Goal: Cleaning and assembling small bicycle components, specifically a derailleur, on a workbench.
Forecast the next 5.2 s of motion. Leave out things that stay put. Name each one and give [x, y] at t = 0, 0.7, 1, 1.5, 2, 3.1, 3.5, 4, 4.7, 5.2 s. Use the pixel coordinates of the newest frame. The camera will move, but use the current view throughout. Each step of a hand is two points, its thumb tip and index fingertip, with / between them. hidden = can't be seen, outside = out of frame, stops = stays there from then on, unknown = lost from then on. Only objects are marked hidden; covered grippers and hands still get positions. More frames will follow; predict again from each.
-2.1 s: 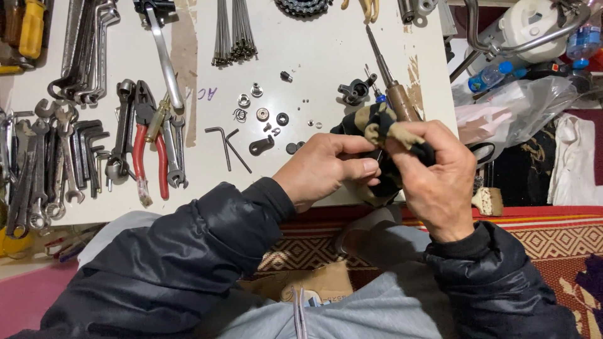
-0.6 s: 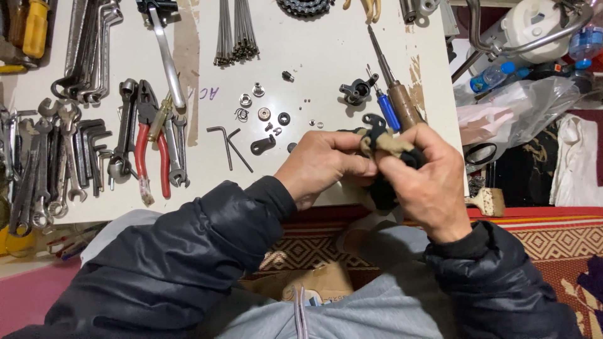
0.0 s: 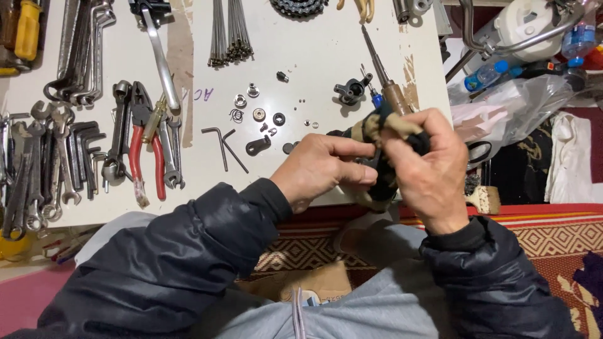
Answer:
camouflage cleaning cloth: [388, 146] [398, 145] [382, 147] [398, 155] [397, 159] [381, 154] [396, 156] [393, 157] [386, 147] [391, 157]
black metal bicycle lever: [373, 160] [375, 136] [363, 150] [386, 158] [386, 156] [365, 156] [384, 167] [379, 168] [364, 138] [363, 164]
left hand: [372, 177]/[375, 152] [362, 153]/[374, 135] [372, 157]/[380, 145] [371, 166]/[386, 154] [369, 164]/[387, 152] [367, 160]/[372, 154] [379, 171]/[387, 159] [378, 175]/[387, 162] [360, 129]/[371, 144] [373, 144]/[377, 160]
right hand: [387, 129]/[396, 135] [405, 126]/[415, 122] [390, 141]/[397, 130] [412, 131]/[410, 118] [415, 131]/[409, 118] [386, 147]/[394, 139] [411, 123]/[419, 123] [398, 132]/[406, 135] [408, 129]/[408, 123] [393, 140]/[403, 139]

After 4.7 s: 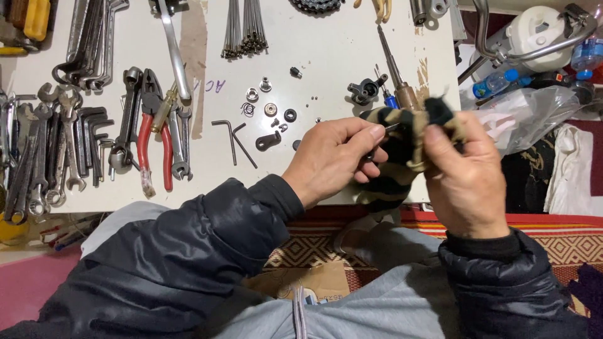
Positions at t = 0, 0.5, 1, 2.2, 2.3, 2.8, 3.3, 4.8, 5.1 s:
camouflage cleaning cloth: [403, 149] [408, 159] [400, 161] [398, 152] [402, 150] [394, 156] [390, 165] [405, 148] [403, 164]
black metal bicycle lever: [382, 138] [379, 164] [372, 166] [372, 167] [378, 164] [369, 164] hidden [379, 169] [373, 170]
left hand: [379, 129]/[388, 145] [391, 145]/[394, 162] [388, 145]/[382, 162] [383, 146]/[378, 166] [387, 144]/[383, 162] [380, 142]/[377, 163] [376, 139]/[370, 161] [386, 149]/[383, 167] [385, 148]/[379, 166]
right hand: [428, 132]/[428, 125] [411, 142]/[421, 141] [403, 139]/[419, 149] [404, 139]/[403, 139] [411, 129]/[416, 126] [399, 143]/[407, 161] [393, 148]/[416, 171] [403, 138]/[417, 167] [409, 136]/[411, 144]

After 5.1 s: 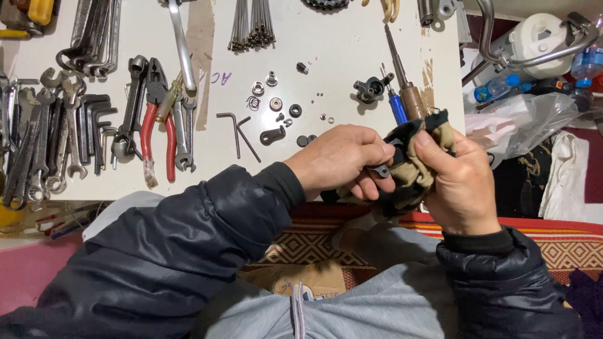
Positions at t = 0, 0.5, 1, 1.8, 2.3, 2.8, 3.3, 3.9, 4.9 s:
camouflage cleaning cloth: [410, 165] [412, 151] [413, 164] [416, 150] [395, 183] [414, 146] [418, 149] [408, 156] [411, 167]
black metal bicycle lever: [381, 169] [379, 160] [380, 160] [390, 165] [406, 134] [395, 147] [401, 168] [386, 176] [397, 144]
left hand: [393, 148]/[387, 165] [385, 147]/[388, 152] [386, 146]/[396, 147] [400, 149]/[405, 166] [402, 149]/[400, 140] [390, 131]/[397, 130] [404, 152]/[403, 154] [397, 162]/[398, 151] [396, 158]/[393, 152]
right hand: [417, 137]/[419, 145] [411, 140]/[416, 158] [432, 126]/[422, 125] [413, 138]/[429, 169] [416, 132]/[420, 154] [443, 123]/[437, 125] [412, 134]/[426, 148] [403, 148]/[401, 133] [419, 138]/[421, 148]

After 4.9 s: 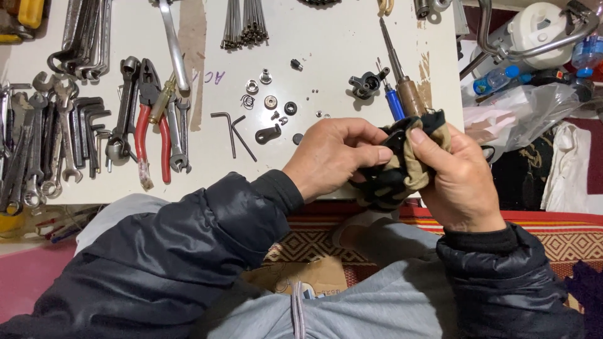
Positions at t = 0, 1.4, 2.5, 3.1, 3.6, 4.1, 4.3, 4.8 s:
camouflage cleaning cloth: [405, 162] [417, 149] [419, 150] [418, 153] [413, 149] [404, 135] [404, 142] [412, 152]
black metal bicycle lever: [391, 139] [400, 138] [397, 140] [381, 171] [378, 164] [385, 161] [385, 162] [388, 168]
left hand: [390, 154]/[387, 147] [404, 167]/[397, 160] [387, 154]/[396, 145] [392, 157]/[402, 164] [388, 144]/[397, 152] [394, 144]/[397, 155] [395, 143]/[395, 157] [397, 152]/[399, 162]
right hand: [412, 133]/[416, 142] [444, 116]/[447, 114] [454, 114]/[455, 109] [431, 123]/[428, 120] [426, 130]/[420, 113] [409, 133]/[410, 117] [409, 133]/[414, 119] [429, 135]/[426, 128]

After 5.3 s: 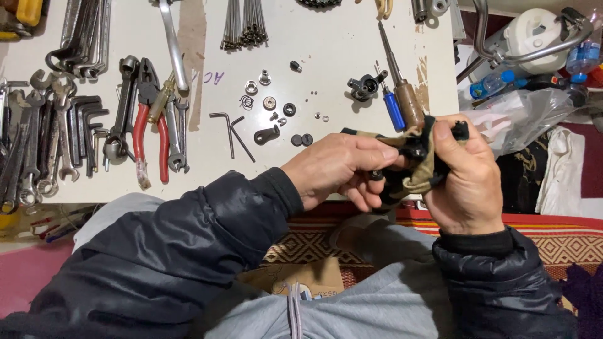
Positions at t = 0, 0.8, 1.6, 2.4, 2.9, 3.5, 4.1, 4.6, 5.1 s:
camouflage cleaning cloth: [416, 162] [412, 161] [416, 165] [417, 165] [405, 166] [406, 159] [399, 163] [412, 162] [405, 164]
black metal bicycle lever: [396, 160] [386, 167] [396, 164] [403, 150] [394, 155] [396, 138] [389, 135] [399, 145] [391, 145]
left hand: [395, 155]/[405, 166] [391, 154]/[397, 167] [397, 162]/[401, 173] [396, 156]/[401, 159] [391, 160]/[395, 169] [388, 147]/[395, 151] [387, 144]/[388, 154] [399, 161]/[404, 155] [384, 160]/[394, 159]
right hand: [441, 124]/[434, 139] [425, 133]/[423, 128] [421, 131]/[425, 131] [436, 119]/[437, 122] [410, 136]/[410, 130] [436, 125]/[432, 114] [406, 135]/[411, 118] [429, 125]/[438, 122] [418, 139]/[428, 129]

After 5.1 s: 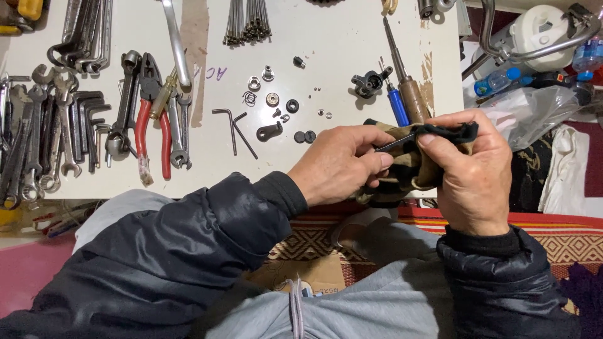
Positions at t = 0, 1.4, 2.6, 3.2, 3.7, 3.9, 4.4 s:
camouflage cleaning cloth: [410, 162] [402, 162] [399, 169] [398, 157] [393, 169] [393, 168] [405, 158]
black metal bicycle lever: [396, 142] [395, 135] [394, 144] [387, 121] [391, 140] [394, 136] [396, 129]
left hand: [388, 157]/[398, 156] [374, 123]/[377, 134] [385, 154]/[384, 154] [371, 125]/[368, 132] [381, 155]/[370, 155] [381, 143]/[377, 148] [378, 136]/[372, 143]
right hand: [423, 136]/[434, 126] [428, 135]/[432, 124] [424, 153]/[419, 139] [429, 135]/[440, 122] [412, 158]/[417, 143] [417, 159]/[425, 145] [435, 129]/[452, 118]

